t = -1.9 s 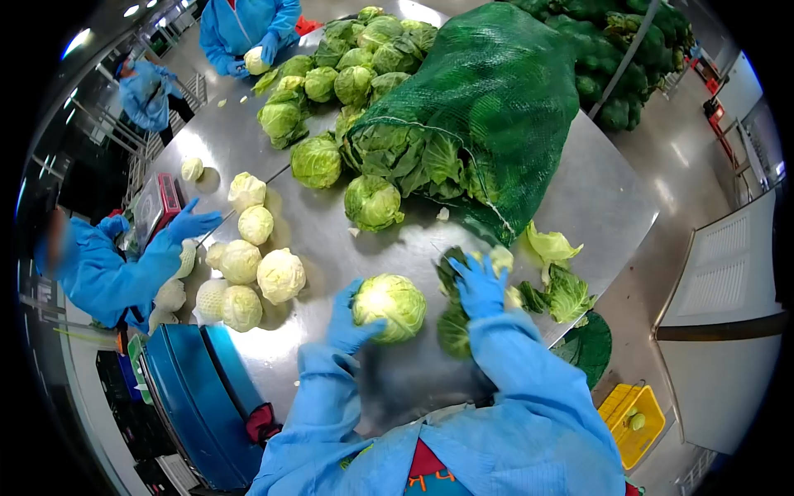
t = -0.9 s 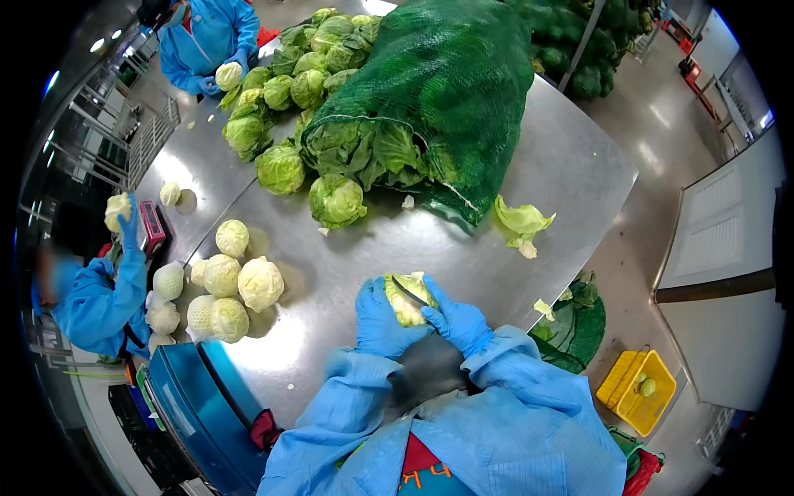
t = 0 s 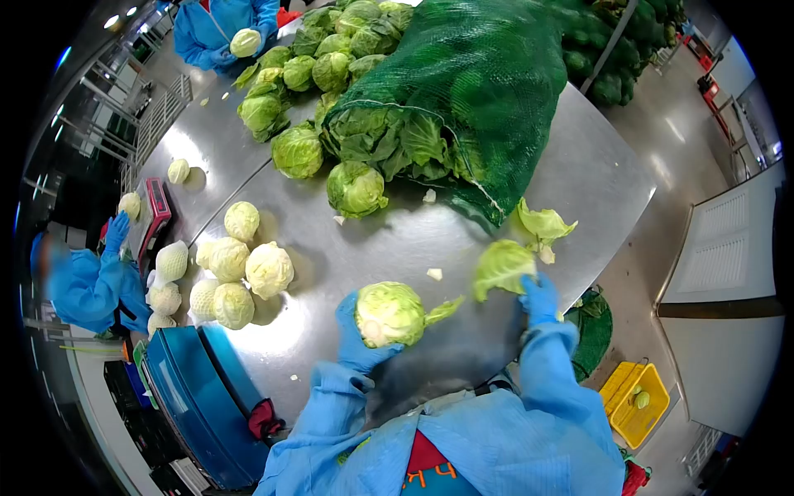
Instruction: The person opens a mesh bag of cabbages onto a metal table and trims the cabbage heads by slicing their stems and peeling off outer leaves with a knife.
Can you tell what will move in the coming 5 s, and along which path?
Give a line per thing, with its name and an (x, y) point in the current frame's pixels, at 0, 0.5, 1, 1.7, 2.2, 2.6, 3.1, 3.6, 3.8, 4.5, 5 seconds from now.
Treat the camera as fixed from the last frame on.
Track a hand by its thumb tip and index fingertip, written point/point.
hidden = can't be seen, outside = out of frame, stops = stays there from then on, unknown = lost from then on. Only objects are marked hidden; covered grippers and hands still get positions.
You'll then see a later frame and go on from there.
pale green cabbage head: (390, 314) (426, 314) (422, 303) (433, 322) (386, 315) (416, 306) (422, 307) (427, 310) (422, 315) (387, 342) (374, 340)
small knife: (536, 263) (490, 277) (429, 294) (509, 283) (562, 273) (431, 298) (425, 297) (443, 282) (450, 277) hidden hidden
large light green cabbage leaf: (502, 267) (548, 280) (548, 280) (548, 280) (596, 272) hidden hidden hidden hidden hidden hidden
large light green cabbage leaf: hidden hidden hidden (425, 280) (535, 304) (551, 306) (551, 306) (551, 306) (551, 306) hidden hidden
curled pale cabbage leaf: hidden hidden hidden hidden hidden hidden hidden (432, 269) (431, 267) (514, 265) (514, 265)
left hand: (406, 348)/(353, 292) (428, 313)/(417, 273) (443, 338)/(407, 281) (457, 349)/(415, 299) (381, 332)/(344, 304) (427, 336)/(394, 280) (443, 331)/(404, 283) (453, 331)/(408, 287) (440, 338)/(400, 291) (387, 375)/(364, 324) (382, 361)/(347, 311)
right hand: (521, 277)/(526, 272) (467, 312)/(467, 294) (437, 314)/(449, 284) (450, 271)/(455, 269) (547, 285)/(564, 270) (443, 318)/(457, 288) (440, 311)/(440, 279) (444, 287)/(448, 272) (443, 283)/(449, 273) (405, 323)/(405, 303) (493, 306)/(495, 297)

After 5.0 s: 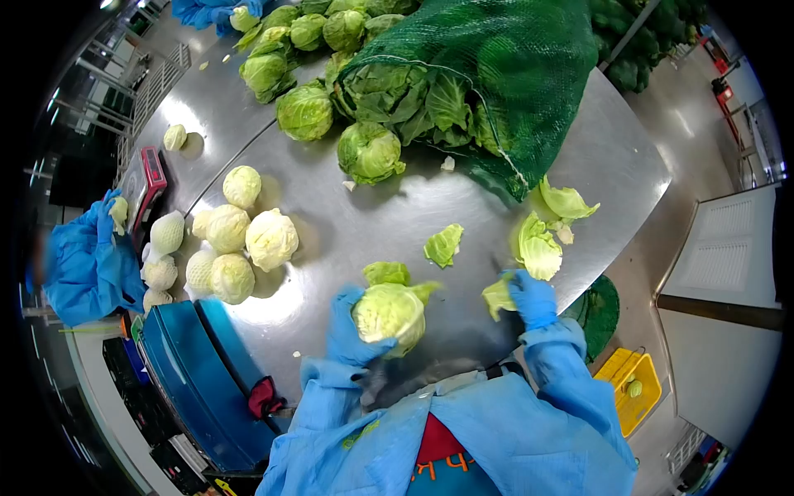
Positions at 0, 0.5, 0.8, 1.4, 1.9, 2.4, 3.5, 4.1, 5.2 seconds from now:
pale green cabbage head: (388, 319) (406, 295) (410, 310) (415, 309) (419, 309) (421, 313) (414, 291) (401, 305) (366, 305)
small knife: hidden hidden hidden (419, 307) (426, 291) (439, 281) (464, 303) (413, 250) hidden
torn light green leaf piece: (499, 295) (517, 289) (517, 289) (517, 289) (517, 289) (517, 289) hidden hidden hidden
broad pale cabbage leaf: hidden hidden hidden hidden hidden (428, 285) (527, 261) stops
left hand: (397, 341)/(359, 286) (417, 322)/(375, 267) (414, 343)/(388, 275) (435, 337)/(391, 285) (445, 324)/(405, 289) (441, 335)/(399, 290) (430, 321)/(387, 269) (388, 343)/(366, 284) (326, 305)/(366, 284)
right hand: (509, 285)/(511, 275) (454, 304)/(444, 298) (444, 295)/(435, 287) (432, 324)/(445, 285) (439, 310)/(443, 281) (438, 294)/(442, 276) (445, 319)/(444, 305) (410, 283)/(405, 264) (386, 285)/(394, 274)

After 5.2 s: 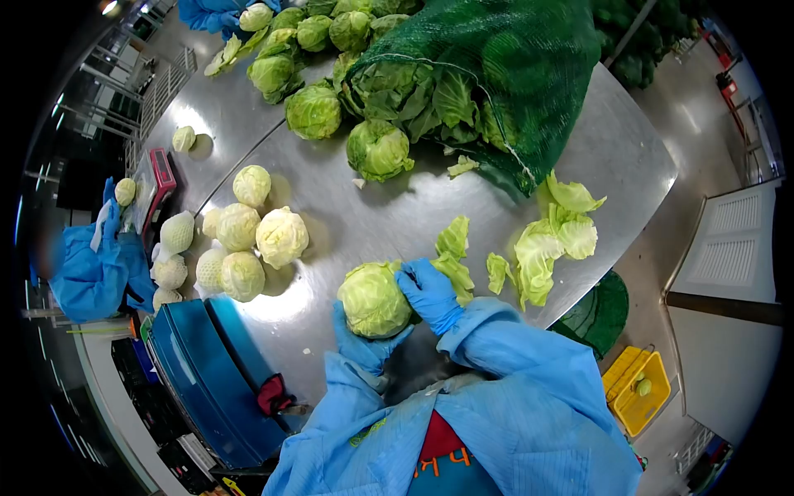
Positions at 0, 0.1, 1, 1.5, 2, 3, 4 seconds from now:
pale green cabbage head: (376, 300) (378, 302) (457, 300) (457, 297) (454, 297) (458, 295) (426, 311)
small knife: hidden hidden (469, 305) (457, 285) (467, 286) (475, 260) hidden
narrow pale leaf piece: hidden hidden hidden hidden hidden (462, 269) (559, 297)
left hand: (336, 300)/(376, 279) (335, 302)/(374, 283) (473, 335)/(438, 270) (473, 325)/(440, 269) (472, 324)/(433, 271) (475, 320)/(440, 271) (436, 340)/(393, 286)
right hand: (395, 280)/(404, 269) (410, 271)/(416, 266) (485, 321)/(488, 326) (471, 301)/(479, 314) (480, 303)/(490, 313) (477, 282)/(488, 269) (493, 294)/(496, 273)

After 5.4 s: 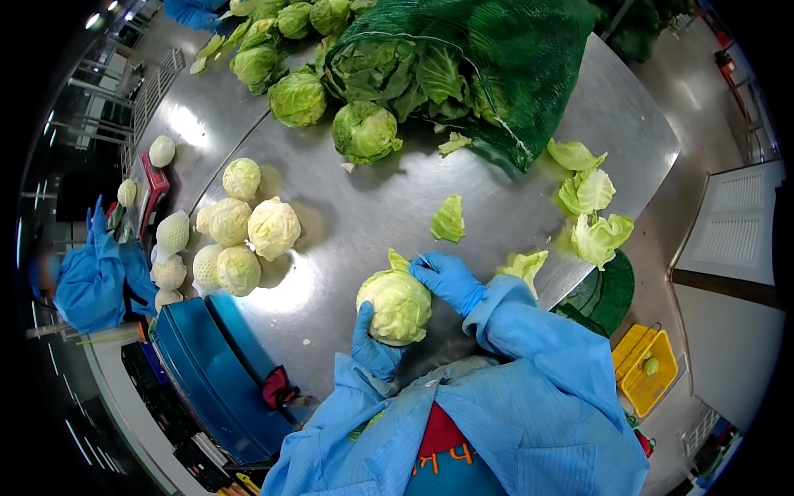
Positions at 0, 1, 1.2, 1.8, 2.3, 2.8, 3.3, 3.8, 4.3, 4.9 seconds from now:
pale green cabbage head: (395, 306) (453, 284) (454, 282) (454, 277) (453, 278) (455, 276) (456, 279) (445, 282) (437, 304) (423, 310)
small knife: (426, 263) (458, 290) (460, 287) (450, 267) (452, 265) (451, 254) (453, 227) (469, 258) hidden hidden
white cabbage stem slice: hidden hidden hidden hidden (459, 259) (459, 251) (462, 249) (447, 253) (558, 228) (558, 228)
left hand: (366, 304)/(392, 286) (470, 310)/(430, 253) (472, 311)/(427, 254) (474, 299)/(432, 250) (475, 299)/(436, 254) (474, 293)/(439, 251) (478, 305)/(438, 249) (468, 286)/(419, 242) (455, 322)/(417, 268) (438, 326)/(414, 282)
right hand: (410, 273)/(410, 261) (474, 309)/(491, 308) (477, 305)/(492, 303) (466, 286)/(485, 291) (467, 280)/(486, 288) (469, 270)/(489, 275) (464, 267)/(466, 245) (460, 271)/(464, 250) (476, 271)/(474, 255) (493, 259)/(498, 254)

